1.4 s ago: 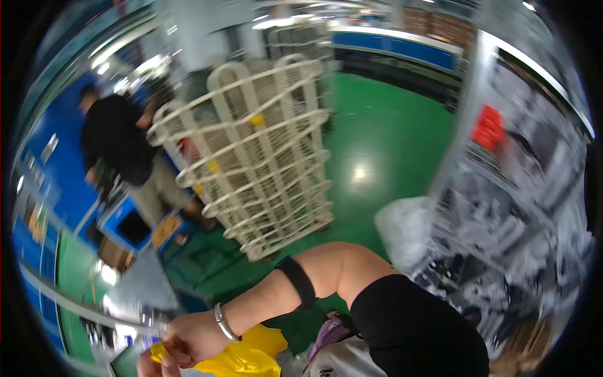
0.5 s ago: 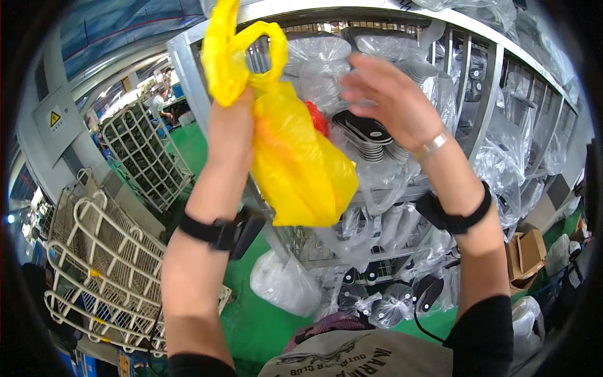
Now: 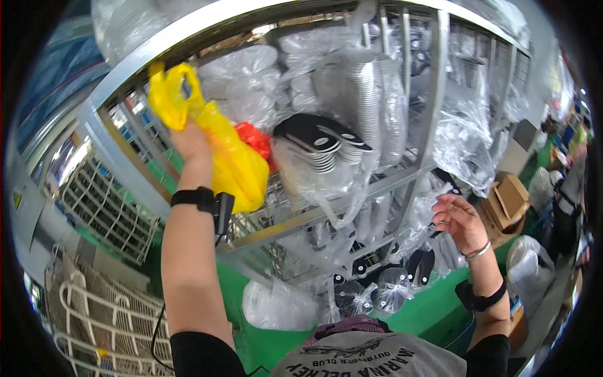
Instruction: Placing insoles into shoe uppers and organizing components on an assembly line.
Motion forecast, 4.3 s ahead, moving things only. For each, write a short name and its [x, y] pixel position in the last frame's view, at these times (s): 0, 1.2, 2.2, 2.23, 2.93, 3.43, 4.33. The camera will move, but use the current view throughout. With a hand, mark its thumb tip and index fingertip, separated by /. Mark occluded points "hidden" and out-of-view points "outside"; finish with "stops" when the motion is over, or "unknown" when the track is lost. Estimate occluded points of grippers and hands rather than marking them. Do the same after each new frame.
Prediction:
yellow plastic bag: [231, 160] [231, 160] [240, 178] [242, 178] hidden hidden [537, 348]
left hand: [191, 111]/[187, 106] [189, 105]/[186, 99] [243, 141]/[232, 141] [243, 146]/[231, 151] [502, 257]/[511, 245] [527, 349]/[533, 347] unknown
right hand: [450, 206]/[441, 197] [440, 325]/[435, 324] [399, 331]/[395, 329] [399, 333]/[394, 331] [486, 348]/[483, 344] outside unknown

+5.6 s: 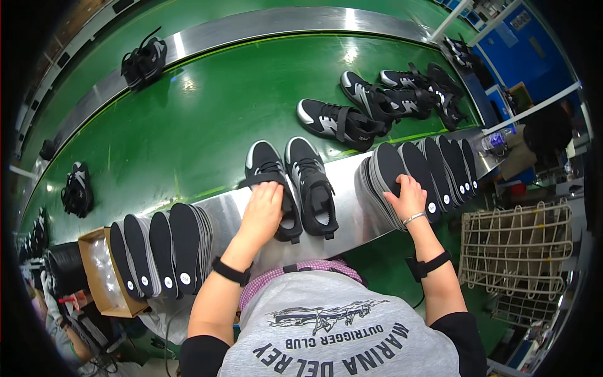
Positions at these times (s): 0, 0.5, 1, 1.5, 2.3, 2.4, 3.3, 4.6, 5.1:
black and silver sneaker: [270, 184] [284, 205] [279, 198] [282, 201] [279, 201] [278, 202] [286, 209] [282, 195] [282, 195]
black insole: [392, 172] [314, 224] [310, 219] [306, 215] hidden hidden hidden hidden hidden
left hand: [281, 210]/[281, 188] [286, 189]/[286, 198] [293, 191]/[294, 199] [293, 190]/[294, 193] [295, 191]/[294, 196] [293, 190]/[292, 194] [288, 193]/[291, 193] [312, 227]/[308, 176] [309, 211]/[316, 179]
right hand: [387, 195]/[399, 182] [344, 240]/[346, 237] [302, 222]/[306, 219] [318, 233]/[319, 228] [318, 228]/[317, 225] [323, 232]/[321, 227] [298, 210]/[300, 215] [363, 195]/[356, 183] [331, 177]/[339, 188]

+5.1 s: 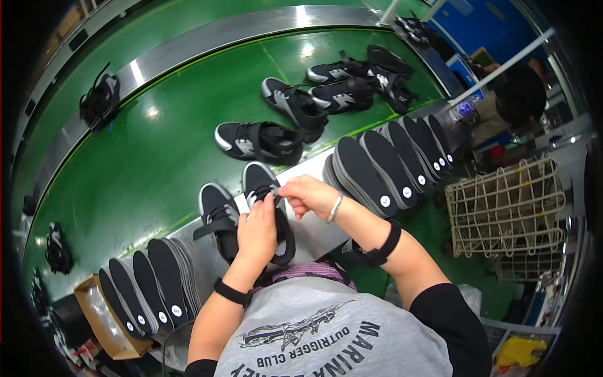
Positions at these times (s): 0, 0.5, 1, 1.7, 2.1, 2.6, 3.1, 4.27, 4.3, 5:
black and silver sneaker: [220, 221] [220, 221] [220, 221] [220, 221] [220, 221] [220, 221] [220, 221] [220, 221] [219, 218] [121, 192]
black and silver sneaker: [269, 207] [270, 206] [281, 217] [282, 210] [284, 210] [294, 213] [289, 215] [267, 211] [266, 210] [151, 158]
black and silver sneaker: [259, 142] [259, 142] [259, 142] [259, 142] [259, 142] [259, 142] [259, 142] [259, 142] [259, 142] [260, 127]
black insole: [388, 165] [388, 156] [328, 252] hidden hidden [314, 228] [298, 236] [283, 234] [281, 231] hidden
left hand: [268, 227]/[267, 195] [274, 222]/[278, 214] [287, 216]/[284, 210] [292, 201]/[290, 203] [294, 201]/[289, 198] [297, 201]/[293, 198] [291, 196]/[287, 194] [274, 234]/[252, 205] [267, 233]/[250, 206] [228, 179]/[222, 173]
right hand: [280, 191]/[291, 200] [388, 177]/[399, 164] [319, 248]/[325, 249] [307, 234]/[308, 233] [311, 235]/[311, 232] [330, 252]/[324, 237] [318, 222]/[318, 228] [302, 222]/[297, 207] [303, 215]/[298, 200] [286, 156]/[291, 146]

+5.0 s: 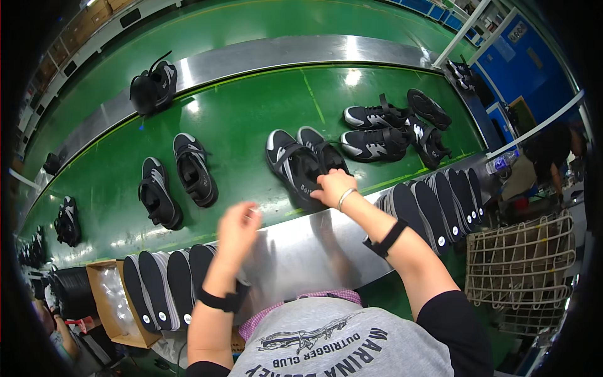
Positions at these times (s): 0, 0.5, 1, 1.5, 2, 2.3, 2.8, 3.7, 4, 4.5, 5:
black and silver sneaker: [294, 170] [291, 245] [295, 251] [291, 250] [291, 251] [291, 248] [295, 249] [288, 258] [303, 250] stops
black and silver sneaker: [323, 156] [330, 233] [328, 241] [328, 241] [328, 241] [328, 241] [328, 241] [328, 241] [328, 241] [331, 236] [340, 237]
black insole: [413, 213] [413, 213] [413, 201] [308, 256] [317, 256] [318, 258] [318, 261] [308, 277] [309, 274] [309, 274] hidden
left hand: [257, 213]/[252, 205] [300, 266]/[295, 236] [301, 237]/[298, 235] [304, 237]/[303, 239] [303, 235]/[299, 238] [304, 234]/[300, 236] [304, 232]/[301, 232] [301, 249]/[285, 236] [272, 277]/[277, 274] [273, 256]/[252, 228] [330, 251]/[339, 238]
right hand: [315, 196]/[321, 186] [347, 272]/[351, 261] [411, 226]/[422, 216] [317, 271]/[321, 267] [330, 279]/[330, 272] [317, 268]/[315, 265] [334, 284]/[332, 275] [327, 259]/[326, 262] [333, 272]/[331, 269] [347, 266]/[349, 247] [430, 220]/[440, 209]

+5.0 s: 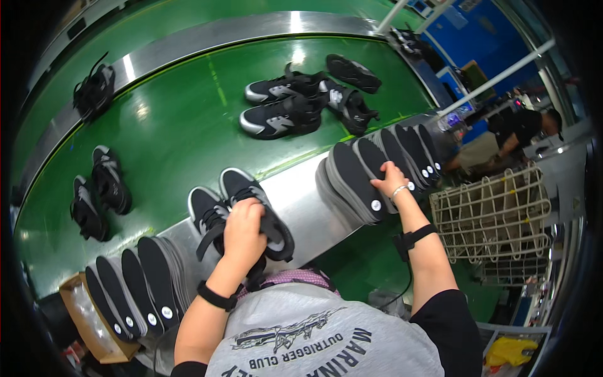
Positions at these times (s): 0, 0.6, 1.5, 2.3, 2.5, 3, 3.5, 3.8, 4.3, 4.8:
black and silver sneaker: [213, 224] [213, 224] [213, 224] [213, 224] [213, 224] [213, 224] [213, 224] [213, 224] [224, 214] [159, 143]
black and silver sneaker: [256, 209] [262, 218] [263, 216] [269, 215] [274, 216] [252, 219] [252, 219] [252, 219] [265, 204] [195, 141]
black insole: [375, 162] [313, 252] hidden hidden hidden hidden hidden hidden hidden [200, 147]
left hand: [258, 228]/[262, 212] [275, 207]/[272, 206] [278, 198]/[274, 196] [281, 200]/[278, 197] [283, 201]/[281, 200] [301, 244]/[292, 228] [265, 282]/[261, 270] [73, 303]/[63, 302] [273, 230]/[251, 199] [175, 159]/[159, 140]
right hand: [373, 183]/[384, 170] [304, 246]/[309, 247] [298, 235]/[298, 233] [298, 231]/[294, 225] [290, 214]/[290, 218] [309, 241]/[308, 241] [276, 276]/[272, 273] [325, 201]/[322, 194] [294, 238]/[290, 222] [312, 132]/[311, 124]

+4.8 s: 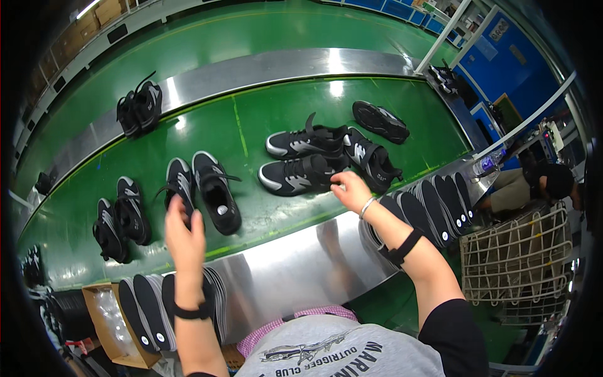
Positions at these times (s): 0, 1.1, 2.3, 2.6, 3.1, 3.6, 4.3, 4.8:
black and silver sneaker: [301, 175] [273, 252] hidden hidden hidden hidden hidden hidden
black and silver sneaker: [305, 142] [306, 237] hidden hidden hidden hidden hidden hidden
left hand: [196, 215]/[179, 196] [273, 270]/[261, 248] [431, 333]/[440, 320] [448, 351]/[456, 345] [471, 330]/[477, 325] [477, 321]/[478, 316] [475, 329]/[476, 326] [471, 330]/[473, 326]
right hand: [333, 188]/[333, 179] [288, 278]/[295, 273] [452, 352]/[452, 347] outside unknown

